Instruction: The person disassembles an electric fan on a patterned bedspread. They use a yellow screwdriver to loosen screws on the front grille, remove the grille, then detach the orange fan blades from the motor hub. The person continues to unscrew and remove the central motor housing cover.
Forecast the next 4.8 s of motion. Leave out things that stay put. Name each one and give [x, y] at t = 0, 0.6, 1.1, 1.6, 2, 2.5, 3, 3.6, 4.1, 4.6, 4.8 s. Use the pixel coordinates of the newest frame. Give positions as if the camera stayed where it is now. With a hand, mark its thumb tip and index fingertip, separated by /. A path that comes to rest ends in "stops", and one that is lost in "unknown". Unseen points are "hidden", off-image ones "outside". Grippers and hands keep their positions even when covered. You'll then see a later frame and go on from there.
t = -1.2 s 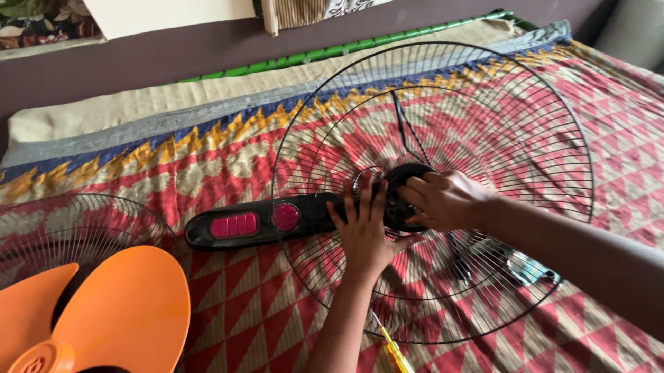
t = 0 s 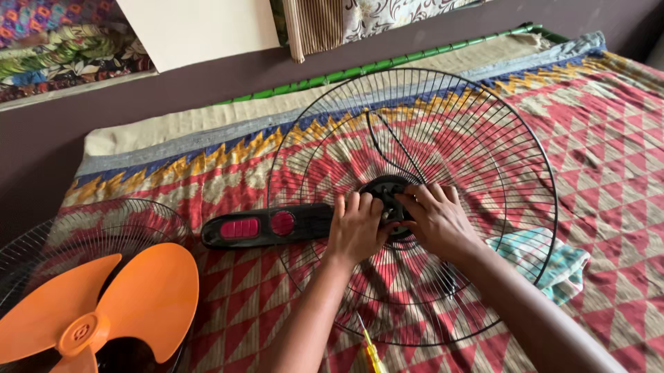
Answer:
left hand: [395, 222]/[376, 203] [396, 214]/[390, 203] [398, 217]/[396, 188] [389, 215]/[393, 195] [381, 214]/[390, 193] [396, 223]/[373, 194] [399, 223]/[379, 208] [397, 223]/[374, 214] [397, 230]/[376, 205] [390, 228]/[379, 207] [390, 227]/[378, 208]
right hand: [403, 226]/[400, 196] [533, 180]/[517, 170] [543, 177]/[524, 172] [554, 179]/[531, 174] [549, 181]/[526, 174] [457, 221]/[467, 182] [405, 229]/[399, 193] [407, 231]/[390, 198] [405, 230]/[408, 194] [407, 232]/[410, 204] [407, 234]/[410, 206]

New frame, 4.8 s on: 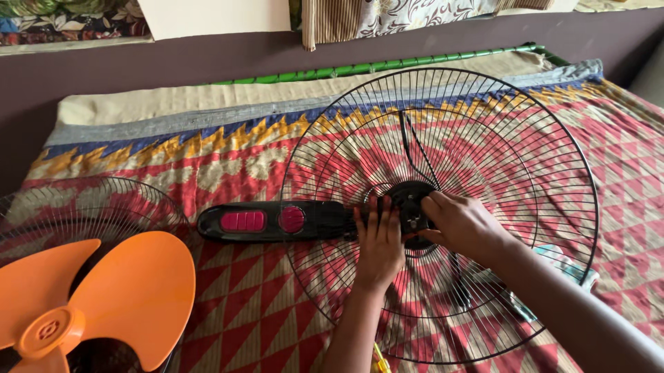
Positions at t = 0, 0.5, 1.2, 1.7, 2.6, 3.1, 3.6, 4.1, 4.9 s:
left hand: [404, 230]/[394, 209] [408, 231]/[395, 210] [423, 232]/[395, 208] [440, 231]/[396, 214] [428, 238]/[415, 193] [403, 207]/[402, 196] [402, 219]/[405, 203] [393, 221]/[387, 206] [396, 219]/[394, 205]
right hand: [424, 239]/[431, 210] [422, 238]/[435, 214] [427, 237]/[427, 200] [434, 231]/[426, 201] [432, 232]/[441, 201] [426, 232]/[433, 200] [429, 235]/[434, 209] [429, 231]/[431, 205] [437, 232]/[434, 204]

